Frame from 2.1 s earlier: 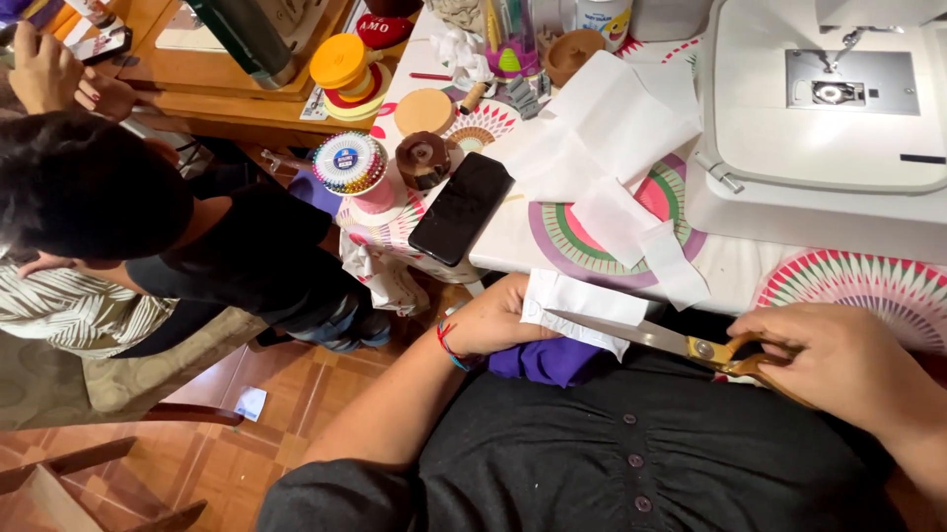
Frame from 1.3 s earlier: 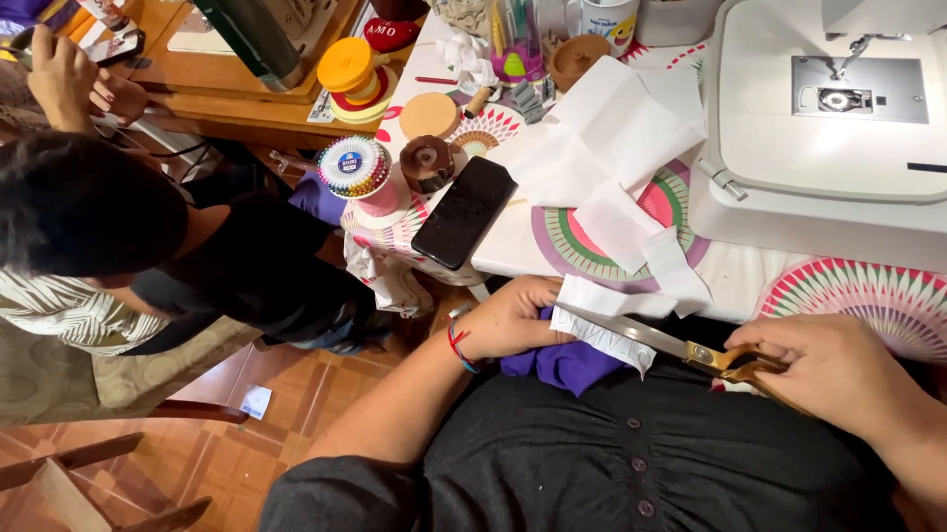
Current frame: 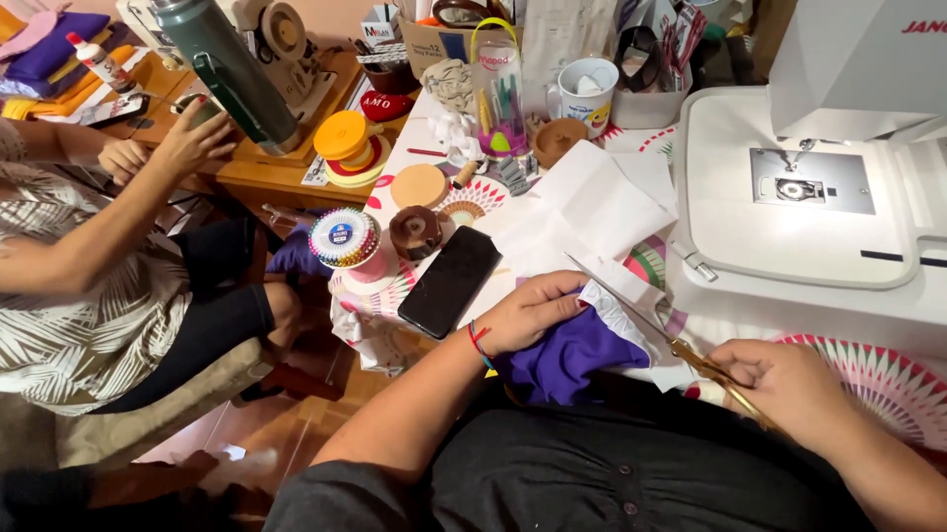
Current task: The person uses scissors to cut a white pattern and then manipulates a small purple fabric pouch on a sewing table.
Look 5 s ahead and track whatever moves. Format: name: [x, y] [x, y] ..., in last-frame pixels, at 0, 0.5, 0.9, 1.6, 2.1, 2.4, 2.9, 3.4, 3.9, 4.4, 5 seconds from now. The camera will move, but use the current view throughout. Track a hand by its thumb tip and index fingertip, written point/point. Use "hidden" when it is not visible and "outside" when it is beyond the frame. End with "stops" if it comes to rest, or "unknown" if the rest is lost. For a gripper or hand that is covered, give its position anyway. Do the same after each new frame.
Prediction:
gold-handled scissors: [678, 347] [669, 339] [666, 337] [687, 316] [688, 373] [659, 365] [618, 433] stops
purple embroidered fabric pouch: [571, 355] [573, 350] [573, 350] [557, 365] [515, 441] [519, 455] [546, 434] [516, 396] [465, 401] [399, 361] [469, 384]
left hand: [581, 302]/[605, 295] [589, 297]/[603, 304] [587, 294]/[600, 302] [561, 318]/[577, 317] [523, 406]/[530, 398] [518, 416]/[531, 402] [518, 402]/[531, 377] [458, 397]/[477, 374] [397, 391]/[396, 402] [366, 457]/[376, 453] [432, 418]/[419, 329]
right hand: [700, 390]/[704, 376] [685, 383]/[691, 358] [685, 379]/[694, 358] [719, 380]/[688, 345] [732, 391]/[739, 367] [707, 369]/[722, 359] [601, 430]/[593, 341] [560, 374]/[546, 343] [540, 364]/[495, 349] [436, 495]/[433, 411] [504, 436]/[471, 386]

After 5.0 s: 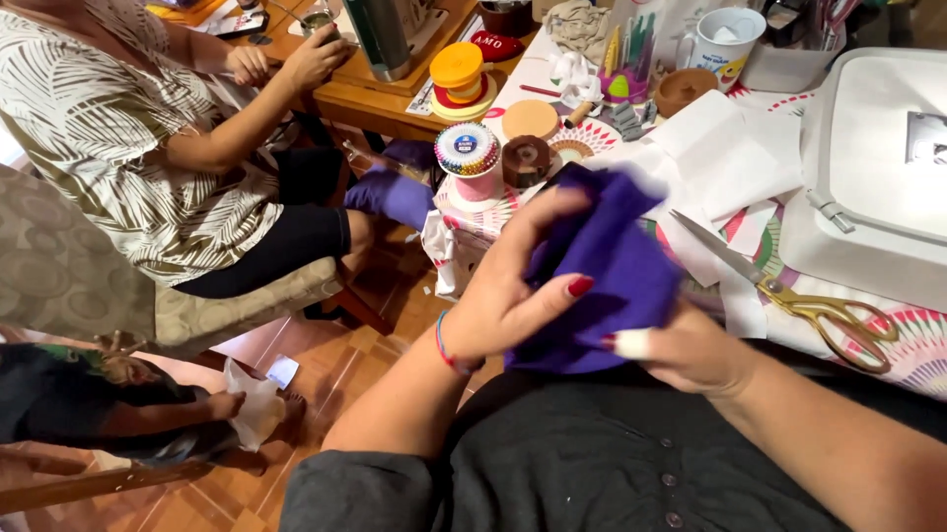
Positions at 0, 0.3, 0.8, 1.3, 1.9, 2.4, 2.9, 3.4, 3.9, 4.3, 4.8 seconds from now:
gold-handled scissors: [775, 293] [775, 293] [775, 293] [775, 293] [775, 293] [775, 293] [775, 293] [775, 293] [775, 293] [822, 253] [862, 268]
purple embroidered fabric pouch: [599, 273] [635, 301] [559, 330] [645, 324] [641, 302] [646, 310] [639, 315] [636, 306] [647, 285] [647, 278] [519, 305]
left hand: [581, 281]/[576, 204] [560, 318]/[577, 303] [550, 290]/[576, 259] [558, 375]/[589, 341] [639, 320]/[642, 295] [645, 306]/[654, 299] [639, 297]/[648, 306] [627, 279]/[638, 290] [615, 246]/[628, 237] [617, 238]/[633, 239] [488, 278]/[502, 267]
right hand: [612, 336]/[583, 291] [697, 327]/[659, 263] [692, 299]/[686, 197] [669, 246]/[667, 253] [667, 260]/[663, 257] [664, 269]/[675, 251] [651, 331]/[643, 320] [714, 269]/[716, 250] [857, 355]/[835, 320] [826, 362]/[832, 347] [851, 355]/[879, 359]

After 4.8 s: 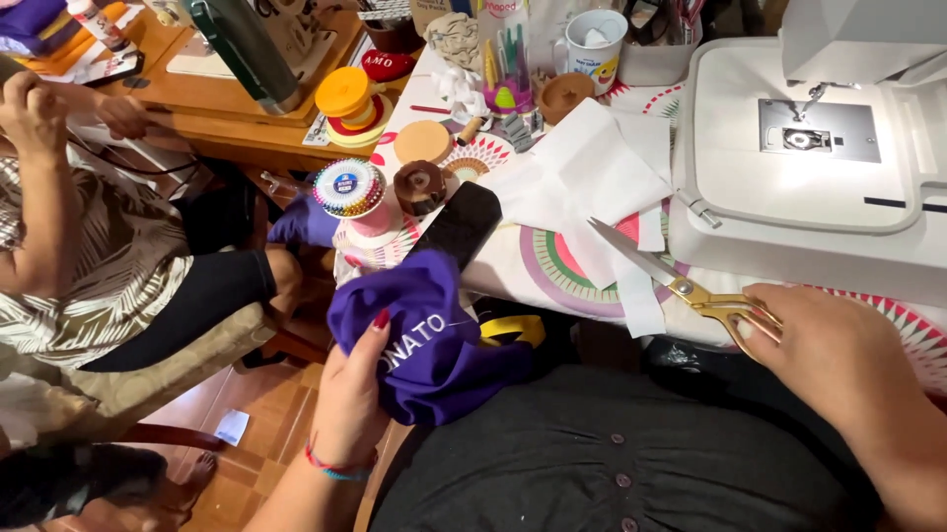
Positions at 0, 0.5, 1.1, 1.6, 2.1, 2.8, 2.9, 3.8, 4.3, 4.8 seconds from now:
gold-handled scissors: [688, 293] [706, 310] [649, 292] [646, 279] [627, 268] [650, 269] [653, 268] [611, 323] [617, 330] [631, 333]
purple embroidered fabric pouch: [422, 343] [544, 287] [552, 288] [553, 295] [552, 297] [548, 286] [543, 283] [526, 281] [531, 283] [537, 288]
left hand: [382, 322]/[399, 305] [523, 232]/[544, 240] [520, 241]/[541, 240] [546, 275]/[556, 257] [553, 283]/[559, 265] [545, 263]/[545, 243] [541, 259]/[541, 240] [523, 257]/[525, 244] [532, 275]/[529, 243] [534, 285]/[528, 257]
right hand: [747, 333]/[771, 333] [766, 404]/[746, 334] [706, 385]/[704, 339] [712, 373]/[708, 322] [701, 348]/[697, 311] [721, 365]/[700, 325] [725, 348]/[694, 348] [708, 409]/[679, 395] [707, 411]/[683, 398] [706, 406]/[690, 400]

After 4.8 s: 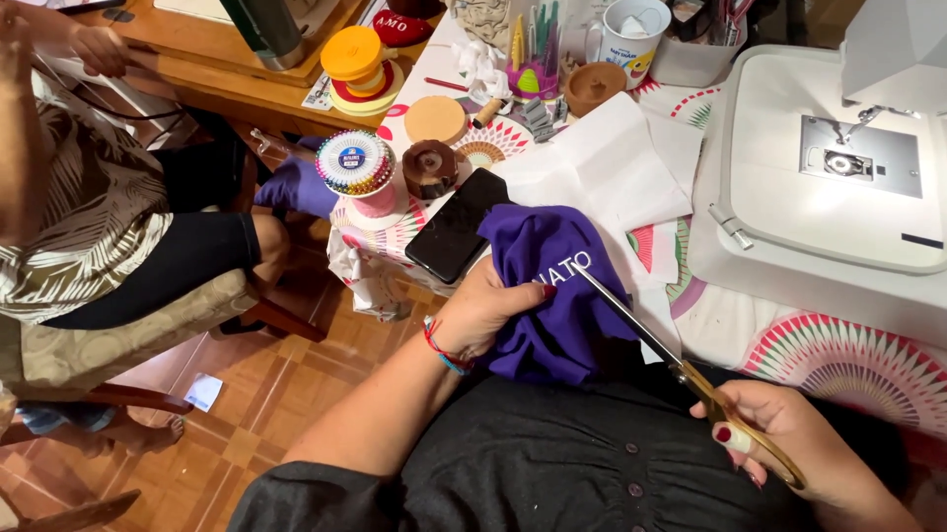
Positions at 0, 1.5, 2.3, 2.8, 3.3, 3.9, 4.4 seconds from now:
gold-handled scissors: [690, 375] [682, 381] [683, 378] [694, 381] [676, 381] stops
right hand: [710, 429]/[693, 419] [704, 438]/[689, 424] [704, 433]/[694, 423] [718, 430]/[692, 423] [702, 447]/[683, 427] [698, 445]/[683, 430] [695, 446]/[686, 429]

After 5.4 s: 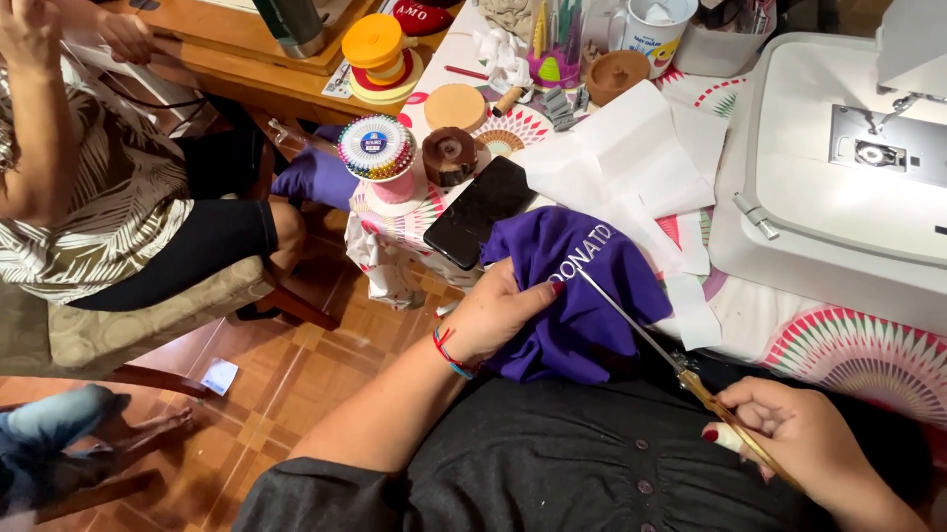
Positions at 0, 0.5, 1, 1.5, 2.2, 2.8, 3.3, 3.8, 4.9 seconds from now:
gold-handled scissors: [685, 375] [693, 378] [693, 379] [688, 378] [689, 381] [697, 377] [696, 376] [691, 370] [682, 355]
purple embroidered fabric pouch: [571, 293] [577, 292] [578, 289] [575, 287] [576, 290] [580, 288] [582, 290] [577, 292] [590, 287]
left hand: [559, 284]/[562, 279] [568, 280]/[574, 264] [575, 276]/[575, 253] [560, 269]/[567, 255] [564, 271]/[571, 252] [567, 270]/[574, 251] [568, 271]/[574, 249] [568, 287]/[570, 253] [590, 275]/[585, 239]
right hand: [707, 434]/[714, 422] [713, 433]/[717, 417] [711, 435]/[705, 413] [709, 436]/[705, 418] [707, 437]/[705, 417] [714, 431]/[701, 415] [713, 428]/[705, 417] [704, 424]/[703, 400] [726, 387]/[733, 358]

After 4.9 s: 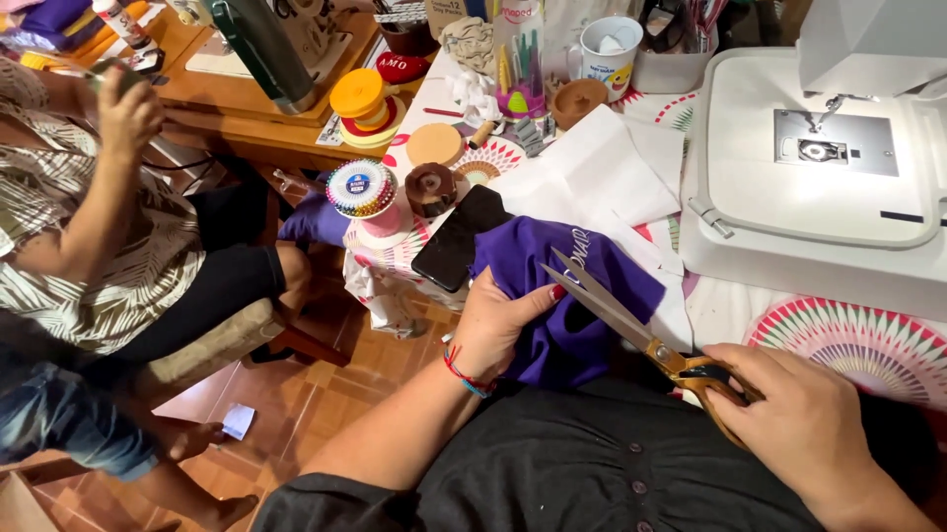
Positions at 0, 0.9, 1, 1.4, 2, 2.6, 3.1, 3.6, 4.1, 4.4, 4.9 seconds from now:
gold-handled scissors: [663, 356] [688, 343] [702, 333] [710, 313] [700, 291] stops
purple embroidered fabric pouch: [562, 299] [561, 293] [549, 281] [567, 166] [138, 393] [337, 354] [378, 355] [359, 394] [403, 383] [404, 376] [430, 374]
left hand: [561, 287]/[554, 254] [559, 282]/[546, 248] [545, 264]/[534, 236] [449, 188]/[427, 160] [24, 381]/outside [313, 348]/[304, 328] [331, 352]/[322, 333] [370, 374]/[385, 337] [353, 360]/[352, 353] [353, 364]/[347, 359] [408, 366]/[406, 299]
right hand: [710, 384]/[712, 355] [718, 385]/[726, 357] [732, 379]/[742, 354] [748, 362]/[763, 337] [760, 323]/[749, 302] [615, 518]/[605, 506] [620, 372]/[618, 378] [514, 266]/[445, 246] [461, 323]/[445, 323] [481, 316]/[453, 281] [472, 309]/[462, 282]

